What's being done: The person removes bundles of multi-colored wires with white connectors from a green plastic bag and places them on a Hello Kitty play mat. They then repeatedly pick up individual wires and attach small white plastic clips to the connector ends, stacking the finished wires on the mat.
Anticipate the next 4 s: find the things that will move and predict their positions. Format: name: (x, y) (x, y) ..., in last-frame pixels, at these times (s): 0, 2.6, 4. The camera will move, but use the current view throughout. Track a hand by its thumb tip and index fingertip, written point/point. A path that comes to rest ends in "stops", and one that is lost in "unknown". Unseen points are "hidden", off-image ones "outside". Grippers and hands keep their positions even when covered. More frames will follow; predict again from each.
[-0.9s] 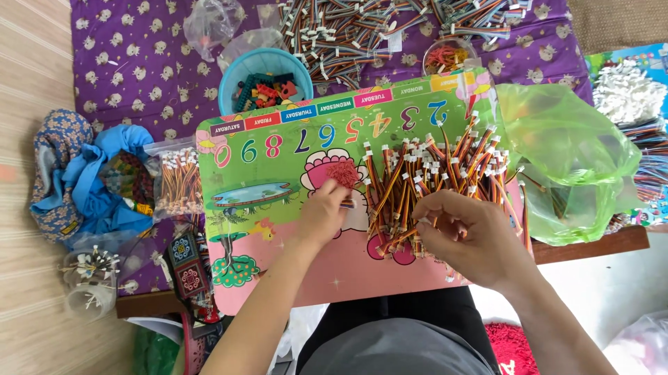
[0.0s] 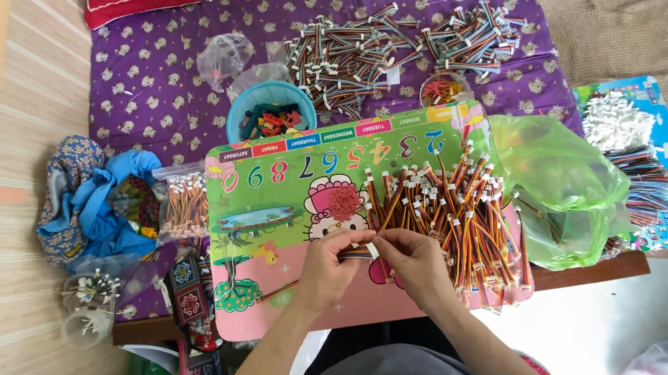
multicolored ribbon cable with wide white connector: (360, 251) (347, 228) (369, 248)
left hand: (357, 257)/(376, 235) (338, 228)/(343, 221) (371, 250)/(388, 225)

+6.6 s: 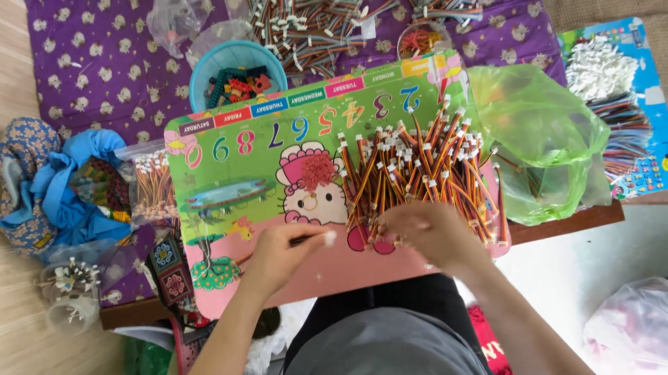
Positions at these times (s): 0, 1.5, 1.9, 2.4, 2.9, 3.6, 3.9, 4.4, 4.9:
multicolored ribbon cable with wide white connector: (313, 239) (302, 200) (332, 229) (337, 239) (334, 232) (290, 230) (316, 192) (326, 197) (346, 227)
red-orange wire with white connectors: hidden (343, 202) (347, 213) (346, 219) (315, 233) (275, 238) hidden hidden hidden
red-orange wire with white connectors: hidden hidden hidden hidden hidden (425, 211) (429, 214) (345, 242) (346, 247)
left hand: (330, 241)/(333, 232) (317, 204)/(320, 182) (349, 216)/(356, 206) (344, 228)/(359, 221) (348, 235)/(354, 216) (304, 233)/(295, 214) (306, 195)/(312, 188) (330, 198)/(344, 186) (355, 227)/(367, 209)
right hand: (391, 218)/(384, 217) (367, 211)/(362, 195) (360, 212)/(360, 208) (358, 223)/(352, 225) (361, 228)/(352, 223) (428, 183)/(436, 183) (440, 183)/(445, 184) (381, 198)/(377, 200) (368, 215)/(364, 217)

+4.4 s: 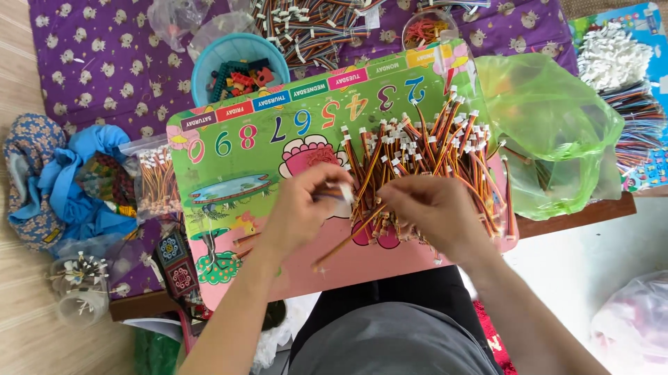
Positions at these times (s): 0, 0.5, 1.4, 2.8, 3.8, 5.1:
multicolored ribbon cable with wide white connector: (332, 192) (352, 222) (343, 245) (296, 201) (306, 183) (339, 244)
red-orange wire with white connectors: hidden hidden hidden (435, 245) (328, 237) (353, 226)
left hand: (336, 193)/(350, 180) (361, 222)/(373, 204) (373, 254)/(376, 222) (302, 203)/(305, 194) (316, 189)/(322, 171) (355, 224)/(361, 221)
right hand: (388, 193)/(384, 195) (375, 210)/(370, 212) (377, 225)/(367, 222) (432, 269)/(432, 267) (355, 220)/(349, 220) (366, 224)/(356, 220)

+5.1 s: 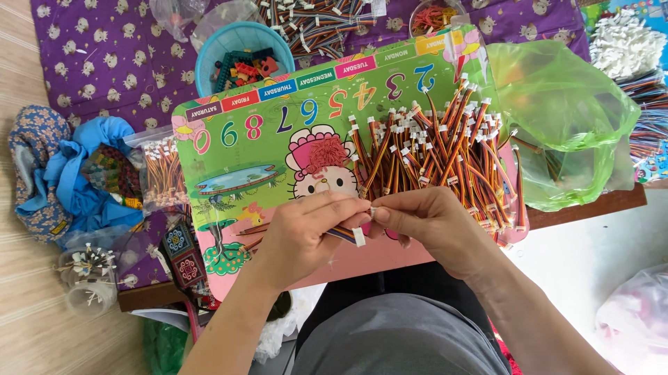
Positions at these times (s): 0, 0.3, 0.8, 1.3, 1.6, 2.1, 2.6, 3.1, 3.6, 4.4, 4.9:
multicolored ribbon cable with wide white connector: (347, 233) (350, 240) (346, 222) (337, 226) (292, 225) (321, 172) (320, 170) (343, 205) (346, 219) (348, 234) (341, 229)
red-orange wire with white connectors: (360, 216) (363, 219) (325, 223) (319, 228) (280, 233) hidden hidden hidden hidden hidden hidden
red-orange wire with white connectors: hidden hidden hidden hidden hidden (422, 163) (361, 229) (338, 251) (338, 228) (348, 222) (321, 231)
left hand: (363, 213)/(369, 209) (365, 218)/(371, 213) (357, 235)/(368, 208) (349, 229)/(354, 216) (302, 228)/(303, 217) (318, 178)/(320, 171) (323, 172)/(323, 165) (369, 207)/(370, 197) (362, 227)/(369, 210) (367, 265)/(372, 208) (362, 236)/(361, 216)
right hand: (373, 213)/(363, 209) (373, 216)/(363, 216) (378, 216)/(368, 207) (369, 217)/(358, 216) (473, 88)/(479, 76) (445, 131)/(441, 128) (393, 184)/(387, 184) (374, 198)/(365, 202) (377, 210)/(374, 199) (381, 211)/(370, 207) (363, 227)/(353, 224)

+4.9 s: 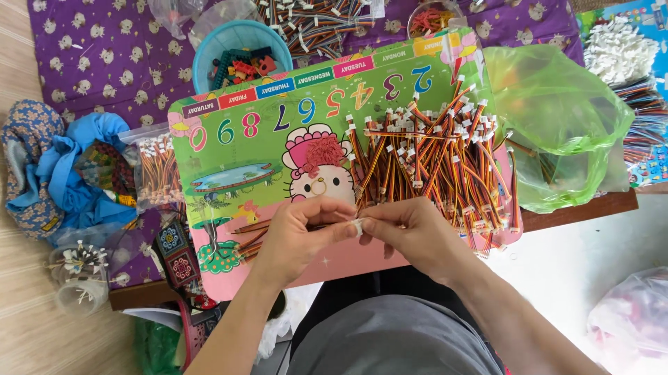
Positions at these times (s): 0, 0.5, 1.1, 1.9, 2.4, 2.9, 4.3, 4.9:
multicolored ribbon cable with wide white connector: (339, 224) (288, 195) (318, 177) (314, 161) (336, 196) (336, 218) (275, 227) (301, 170)
red-orange wire with white connectors: hidden hidden (447, 155) (367, 174) (354, 184) (343, 206) (281, 232) hidden
left hand: (361, 232)/(360, 212) (306, 205)/(297, 186) (316, 179)/(312, 171) (336, 162)/(338, 142) (353, 192)/(359, 175) (353, 206)/(362, 197) (292, 224)/(290, 219) (294, 175)/(299, 168)
right hand: (361, 223)/(352, 219) (472, 152)/(470, 141) (452, 135)/(451, 126) (374, 148)/(370, 146) (361, 188)/(354, 185) (367, 204)/(366, 188) (461, 118)/(469, 113) (457, 110)/(456, 114)

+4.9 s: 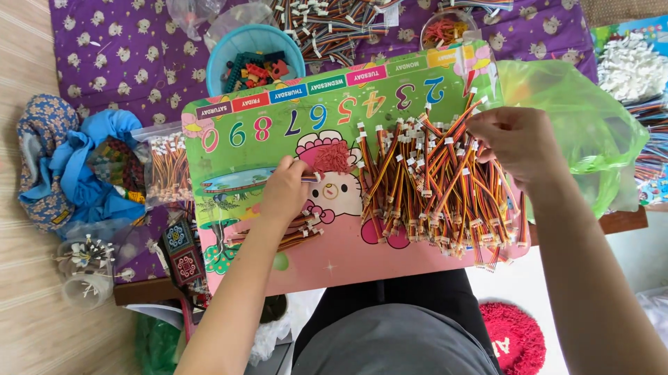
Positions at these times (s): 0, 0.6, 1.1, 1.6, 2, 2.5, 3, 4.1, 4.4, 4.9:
multicolored ribbon cable with wide white connector: (310, 177) (302, 181) (293, 173) (338, 216) (338, 220) (342, 218) (306, 222) (297, 186) (340, 208) (369, 223)
red-orange wire with white connectors: (459, 167) (389, 197) (350, 211) (314, 191) (357, 199) (321, 219) (292, 228) hidden hidden hidden
red-orange wire with white connectors: hidden hidden hidden hidden hidden hidden hidden (499, 246) (378, 236) (376, 209)
left hand: (303, 181)/(308, 175) (298, 186)/(300, 179) (303, 180)/(305, 168) (354, 208)/(363, 192) (360, 206)/(372, 194) (362, 223)/(369, 202) (321, 227)/(329, 215) (295, 192)/(299, 180) (339, 205)/(362, 191) (381, 207)/(390, 199)
right hand: (468, 125)/(467, 129) (423, 179)/(414, 173) (377, 196)/(375, 192) (362, 202)/(370, 171) (366, 205)/(355, 200) (373, 219)/(364, 212) (425, 189)/(418, 188) (526, 227)/(509, 223) (410, 216)/(401, 217) (391, 203)/(378, 202)

